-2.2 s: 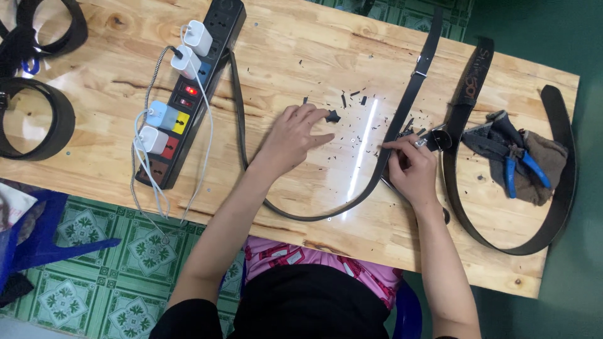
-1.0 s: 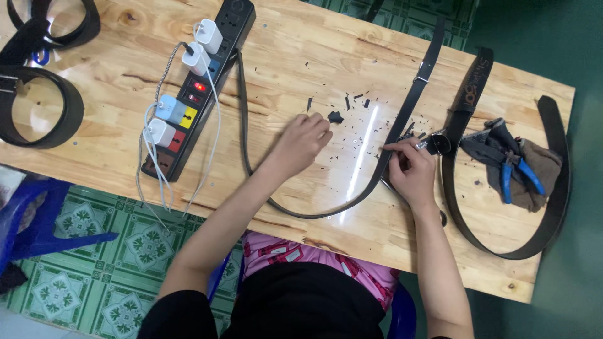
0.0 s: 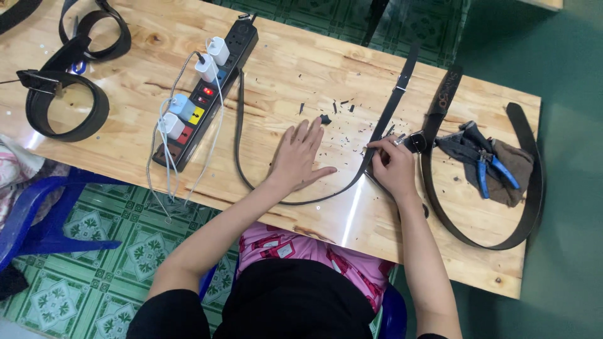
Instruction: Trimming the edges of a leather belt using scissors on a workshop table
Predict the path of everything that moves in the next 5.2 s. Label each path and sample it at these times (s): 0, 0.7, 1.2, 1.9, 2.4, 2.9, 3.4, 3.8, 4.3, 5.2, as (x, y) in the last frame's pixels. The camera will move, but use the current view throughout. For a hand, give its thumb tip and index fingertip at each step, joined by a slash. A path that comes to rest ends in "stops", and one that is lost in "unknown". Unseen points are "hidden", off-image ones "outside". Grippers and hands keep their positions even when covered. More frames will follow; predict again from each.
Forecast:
left hand: (339, 170)/(321, 131) (349, 168)/(318, 130) (332, 191)/(308, 154) (334, 182)/(311, 149) (335, 163)/(317, 135) (330, 182)/(308, 152) (331, 163)/(320, 134) (326, 181)/(311, 153) (340, 156)/(322, 128) (304, 152)/(308, 144)
right hand: (376, 152)/(367, 147) (377, 151)/(367, 147) (375, 152)/(367, 145) (377, 151)/(367, 145) (378, 152)/(368, 145) (376, 151)/(368, 145) (375, 150)/(368, 145) (376, 149)/(367, 143) (377, 148)/(369, 144) (381, 143)/(378, 135)

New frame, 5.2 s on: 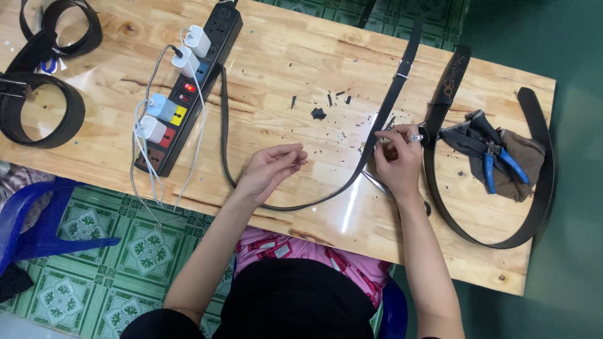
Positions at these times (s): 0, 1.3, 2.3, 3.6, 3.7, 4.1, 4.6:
narrow black leather belt with silver clasp: (300, 207) (348, 206) (298, 229) (326, 233) (326, 234) (332, 240) (352, 249)
left hand: (296, 155)/(301, 145) (273, 95)/(269, 71) (345, 108)/(364, 90) (259, 111)/(243, 88) (252, 123)/(232, 96) (293, 108)/(301, 91) (359, 122)/(360, 95)
right hand: (380, 142)/(377, 135) (380, 163)/(396, 116) (365, 147)/(366, 137) (392, 109)/(395, 93) (391, 110)/(395, 92) (369, 119)/(378, 99) (360, 131)/(365, 107)

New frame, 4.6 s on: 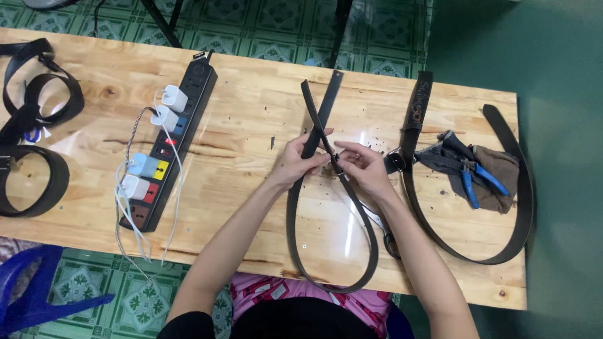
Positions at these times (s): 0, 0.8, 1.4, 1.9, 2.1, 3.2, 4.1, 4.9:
narrow black leather belt with silver clasp: (339, 290) (333, 279) (326, 261) (322, 261) (322, 261) (315, 258) (314, 255) (315, 253)
left hand: (332, 158)/(330, 132) (307, 137)/(315, 127) (314, 147)/(313, 135) (327, 151)/(305, 148) (327, 150)/(305, 148) (332, 161)/(336, 143) (330, 157)/(328, 153) (332, 159)/(337, 143)
right hand: (337, 164)/(338, 141) (377, 138)/(381, 127) (343, 154)/(355, 133) (344, 153)/(344, 143) (346, 154)/(345, 144) (339, 165)/(335, 157) (337, 164)/(332, 146) (339, 159)/(337, 149)

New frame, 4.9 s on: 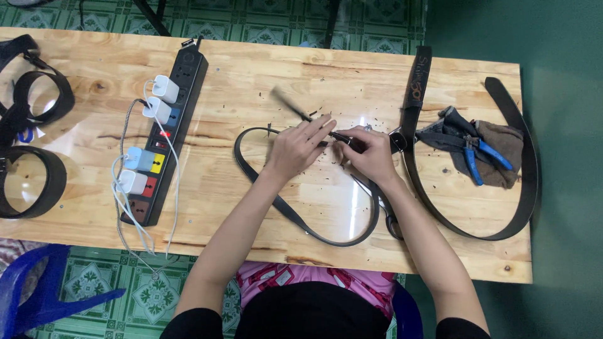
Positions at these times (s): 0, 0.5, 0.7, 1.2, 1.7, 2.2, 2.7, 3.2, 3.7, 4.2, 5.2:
narrow black leather belt with silver clasp: (318, 237) (316, 235) (317, 233) (316, 232) (316, 236) (317, 234) (320, 234) (320, 250) (324, 252) stops
left hand: (331, 142)/(336, 124) (325, 136)/(325, 135) (324, 135)/(321, 137) (320, 133)/(328, 132) (330, 148)/(339, 134) (324, 134)/(328, 131) (307, 127)/(307, 117) (273, 111)/(272, 105) (321, 138)/(324, 135) (329, 143)/(329, 134) (325, 137)/(326, 137)
right hand: (339, 141)/(336, 131) (336, 142)/(335, 131) (339, 142)/(338, 132) (342, 143)/(344, 133) (337, 150)/(336, 134) (336, 151)/(338, 133) (340, 154)/(331, 141) (355, 138)/(344, 126) (326, 150)/(330, 136) (340, 136)/(336, 133) (339, 143)/(337, 136)

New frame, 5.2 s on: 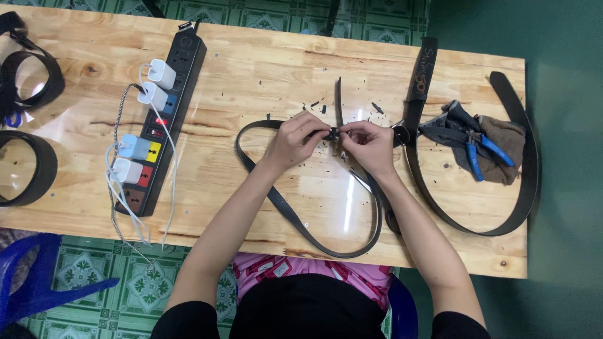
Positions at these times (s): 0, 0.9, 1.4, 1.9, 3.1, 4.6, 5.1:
narrow black leather belt with silver clasp: (322, 249) (321, 248) (324, 248) (327, 244) (312, 237) (311, 228) (311, 227)
left hand: (328, 129)/(330, 129) (323, 124)/(325, 119) (299, 101)/(302, 95) (319, 116)/(321, 112) (272, 89)/(274, 85) (286, 107)/(301, 105) (289, 113)/(302, 118)
right hand: (342, 135)/(340, 128) (353, 137)/(345, 109) (358, 130)/(364, 96) (345, 155)/(337, 134) (371, 125)/(367, 114) (376, 120)/(366, 109) (374, 121)/(365, 111)

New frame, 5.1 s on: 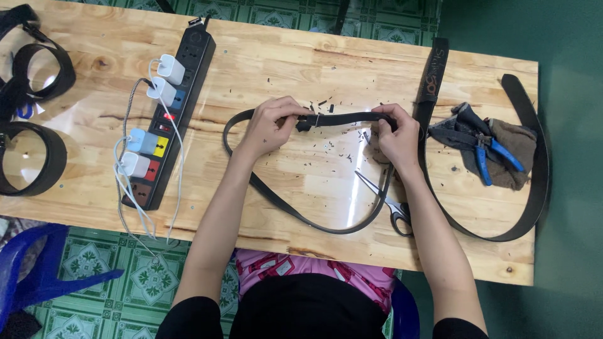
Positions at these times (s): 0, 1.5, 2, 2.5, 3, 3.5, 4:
narrow black leather belt with silver clasp: (316, 226) (303, 271) (230, 248) (182, 239) (195, 252) (250, 249) (243, 254)
blue-handled cutting pliers: (486, 151) (486, 151) (487, 160) (392, 148) (404, 147) (401, 146) (403, 157)
left hand: (297, 111)/(310, 116) (333, 99)/(355, 105) (337, 129)/(335, 136) (364, 146)/(366, 128) (364, 139)/(367, 135) (361, 129)/(373, 129) (356, 134)/(363, 143)
right hand: (382, 121)/(374, 111) (427, 146)/(433, 158) (474, 175)/(495, 165) (385, 160)/(378, 137) (401, 154)/(398, 133) (405, 145)/(391, 133) (391, 152)/(387, 136)

